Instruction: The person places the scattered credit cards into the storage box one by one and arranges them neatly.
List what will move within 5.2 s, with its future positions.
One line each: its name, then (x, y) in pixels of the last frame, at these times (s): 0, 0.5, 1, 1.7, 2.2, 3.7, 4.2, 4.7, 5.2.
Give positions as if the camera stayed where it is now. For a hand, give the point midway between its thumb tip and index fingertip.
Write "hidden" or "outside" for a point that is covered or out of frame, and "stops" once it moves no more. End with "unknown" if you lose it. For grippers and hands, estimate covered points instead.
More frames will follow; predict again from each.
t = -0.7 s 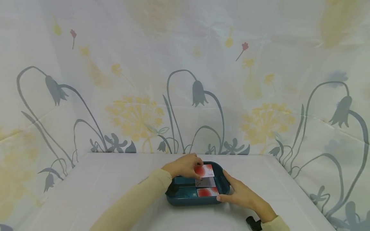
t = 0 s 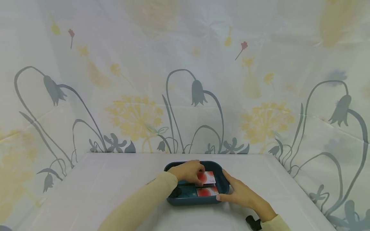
left hand: (205, 179) (205, 182) (204, 183) (204, 182) (204, 181) (186, 173) (171, 181) (159, 188) (155, 194)

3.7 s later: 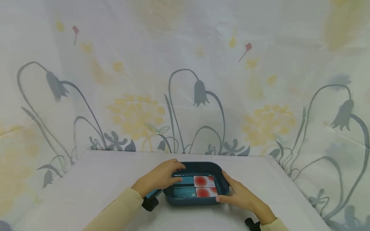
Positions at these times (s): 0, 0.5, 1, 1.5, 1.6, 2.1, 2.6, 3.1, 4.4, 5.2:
left hand: (186, 173) (171, 181) (159, 187) (155, 194) (155, 194) (150, 193) (146, 192) (146, 193) (149, 195) (146, 189)

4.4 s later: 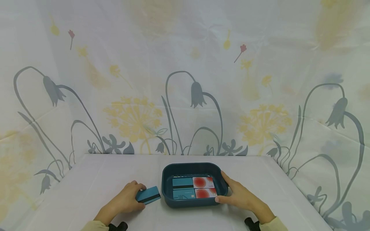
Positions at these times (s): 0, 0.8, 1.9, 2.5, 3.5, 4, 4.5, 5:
blue card with black stripe: (148, 196) (145, 192) (163, 173) (176, 174) (183, 180) stops
left hand: (148, 197) (145, 192) (162, 174) (175, 176) (182, 180) (182, 183) stops

